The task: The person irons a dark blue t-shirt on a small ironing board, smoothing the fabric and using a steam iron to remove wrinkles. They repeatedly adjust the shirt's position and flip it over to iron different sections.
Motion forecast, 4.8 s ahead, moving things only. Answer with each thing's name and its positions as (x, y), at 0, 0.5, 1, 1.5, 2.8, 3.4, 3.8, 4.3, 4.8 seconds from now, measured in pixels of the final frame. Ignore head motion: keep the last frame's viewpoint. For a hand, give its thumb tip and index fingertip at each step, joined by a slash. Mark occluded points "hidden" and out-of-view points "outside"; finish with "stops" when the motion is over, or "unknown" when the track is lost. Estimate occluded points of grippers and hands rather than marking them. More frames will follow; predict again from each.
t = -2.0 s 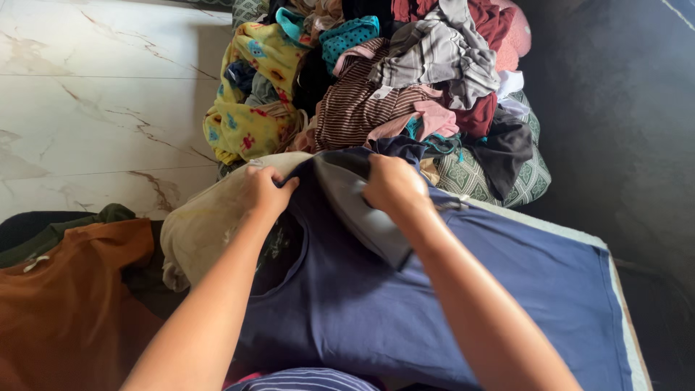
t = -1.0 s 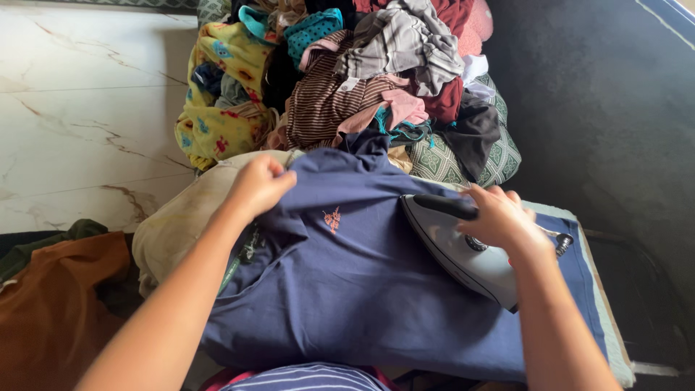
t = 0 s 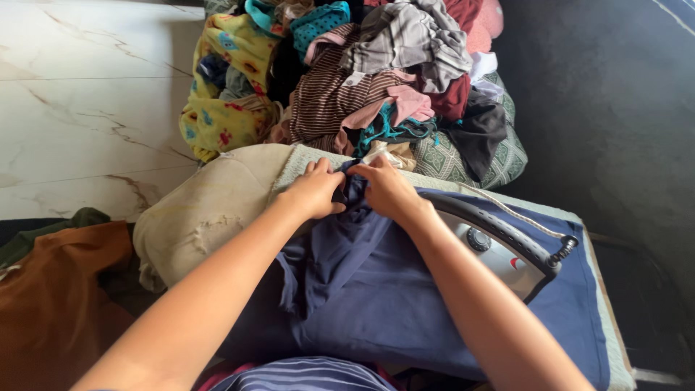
dark blue t-shirt: (396, 295) (397, 284) (395, 288) (384, 299) (392, 285) (391, 299) (391, 299) (402, 294) (388, 278)
gray iron with black handle: (491, 250) (491, 250) (491, 250) (491, 250) (491, 250) (481, 249) (482, 267) (462, 213) (376, 167)
left hand: (340, 211)/(338, 189) (310, 160)/(300, 155) (321, 168)/(305, 135) (301, 217)/(318, 196) (295, 168)/(290, 160) (436, 221)/(439, 193) (462, 257)/(476, 224) (329, 158)/(319, 149) (281, 173)/(273, 173)
right hand: (372, 189)/(353, 173) (375, 156)/(375, 158) (364, 159)/(359, 146) (336, 193)/(331, 186) (360, 152)/(366, 140) (456, 221)/(459, 196) (470, 263)/(474, 224) (471, 200)/(469, 173) (385, 156)/(374, 133)

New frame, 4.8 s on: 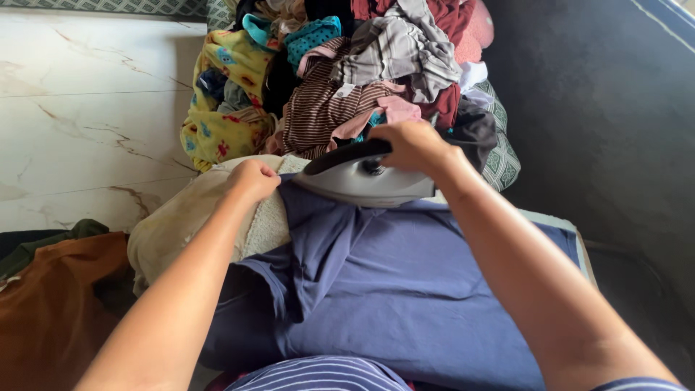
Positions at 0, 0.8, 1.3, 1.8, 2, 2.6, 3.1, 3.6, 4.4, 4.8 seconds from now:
dark blue t-shirt: (386, 288) (393, 288) (392, 289) (394, 294) (394, 291) (392, 296) (392, 296) (384, 297) (389, 306) (391, 304)
gray iron with black handle: (369, 176) (358, 192) (343, 217) (343, 186) (342, 180) (343, 197) (342, 222) (355, 215) (391, 233) (341, 216)
left hand: (279, 181)/(271, 180) (279, 166)/(279, 172) (280, 170)/(278, 174) (281, 169)/(283, 169) (273, 164)/(274, 166) (283, 168)/(277, 165) (267, 164)/(263, 166) (304, 205)/(303, 196) (303, 198)/(287, 174) (277, 167)/(270, 165)
right hand: (381, 164)/(370, 141) (389, 169)/(368, 158) (379, 193)/(359, 184) (376, 163)/(362, 153) (376, 151)/(364, 142) (376, 171)/(361, 163) (356, 214)/(361, 189) (374, 201)/(382, 182) (408, 225)/(408, 208) (361, 208)/(360, 185)

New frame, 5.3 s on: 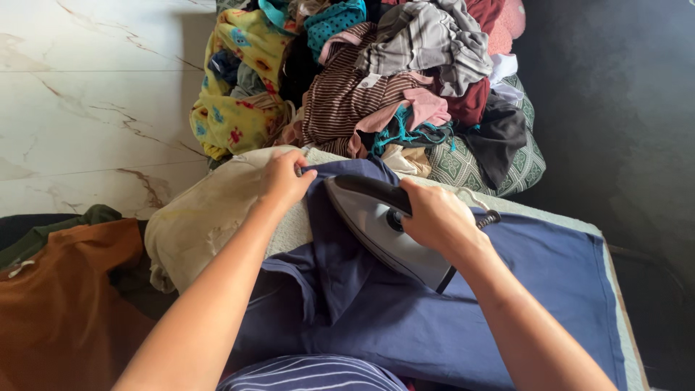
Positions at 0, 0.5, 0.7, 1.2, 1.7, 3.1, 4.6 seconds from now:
dark blue t-shirt: (407, 306) (407, 302) (413, 295) (412, 298) (404, 295) (403, 287) (395, 296)
gray iron with black handle: (389, 226) (401, 217) (389, 197) (359, 202) (459, 234) (403, 218) (471, 252)
left hand: (314, 175)/(303, 167) (292, 184)/(290, 180) (293, 181)/(290, 177) (282, 165)/(280, 171) (306, 162)/(293, 157) (270, 175)/(259, 179) (398, 183)/(396, 173)
right hand: (408, 215)/(405, 194) (420, 205)/(425, 188) (409, 184)/(401, 165) (381, 191)/(374, 167) (477, 232)/(473, 205) (420, 210)/(409, 190) (491, 249)/(484, 226)

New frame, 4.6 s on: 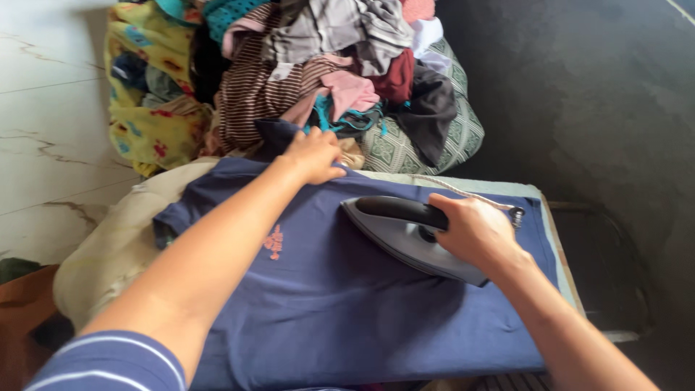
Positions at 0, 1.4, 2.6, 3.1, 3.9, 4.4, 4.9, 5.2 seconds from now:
dark blue t-shirt: (353, 291) (360, 284) (366, 289) (344, 302) (334, 377) (331, 370) (431, 53) (451, 51)
gray iron with black handle: (418, 237) (588, 259) (622, 290) stops
left hand: (342, 171)/(340, 160) (440, 224)/(449, 208) (387, 235)/(372, 198) (281, 249)/(285, 209) (194, 355)/(203, 323) (188, 298)/(184, 273) outside (254, 40)/outside
right hand: (439, 231)/(430, 206) (606, 259)/(605, 235) (458, 255)/(459, 198) (441, 289)/(443, 246) (462, 379)/(466, 351) (510, 315)/(508, 283) (623, 43)/(645, 10) (585, 84)/(593, 63)

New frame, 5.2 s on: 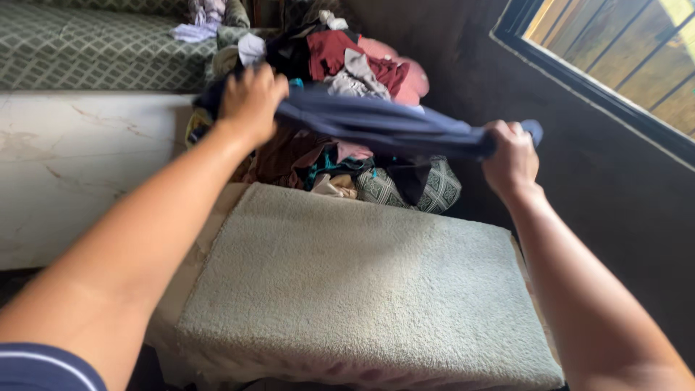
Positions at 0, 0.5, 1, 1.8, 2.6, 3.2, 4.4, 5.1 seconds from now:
dark blue t-shirt: (380, 122) (350, 204) (339, 246) (333, 234) (335, 232) (344, 248) (346, 263) (332, 272)
left hand: (266, 119)/(284, 94) (234, 235)/(257, 225) (196, 337)/(251, 318) (184, 216)/(179, 211) (310, 321)/(324, 308) (286, 321)/(310, 315) (222, 298)/(205, 294) (224, 360)/(230, 325)
right hand: (486, 146)/(485, 132) (489, 264)/(474, 252) (525, 337)/(507, 325) (423, 285)/(419, 267) (485, 321)/(498, 325) (551, 330)/(552, 327) (244, 356)/(254, 330) (273, 358)/(278, 351)

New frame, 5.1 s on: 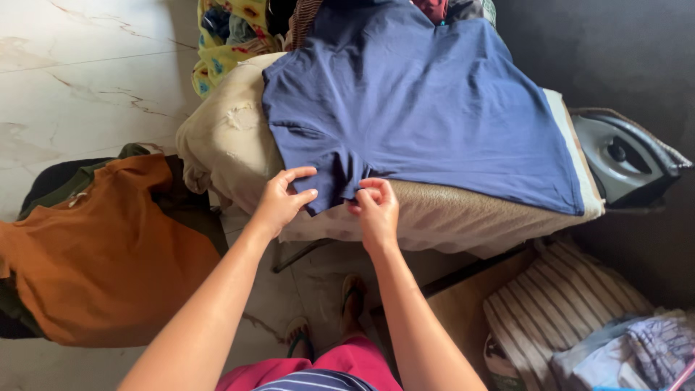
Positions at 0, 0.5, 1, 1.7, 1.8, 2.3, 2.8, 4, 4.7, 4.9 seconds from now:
dark blue t-shirt: (413, 109) (413, 112) (423, 109) (409, 97) (402, 94) (403, 104) stops
gray iron with black handle: (619, 157) (619, 157) (619, 157) (619, 157) (619, 157) (619, 157) (619, 157) (616, 141) (550, 122) (528, 140)
left hand: (316, 195)/(315, 171) (299, 208)/(296, 174) (294, 158)/(281, 146) (253, 106)/(244, 111) (243, 113)/(234, 111) (361, 85)/(362, 75) (524, 107)/(512, 103) (552, 125)/(532, 133) (444, 127)/(459, 115) (433, 124)/(438, 106)
right hand: (359, 191)/(362, 185) (378, 194)/(378, 194) (381, 160)/(389, 166) (379, 120)/(380, 104) (385, 118)/(387, 100) (446, 92)/(443, 94) (586, 113)/(580, 114) (628, 136)/(624, 115) (561, 117)/(555, 93) (542, 138)/(527, 115)

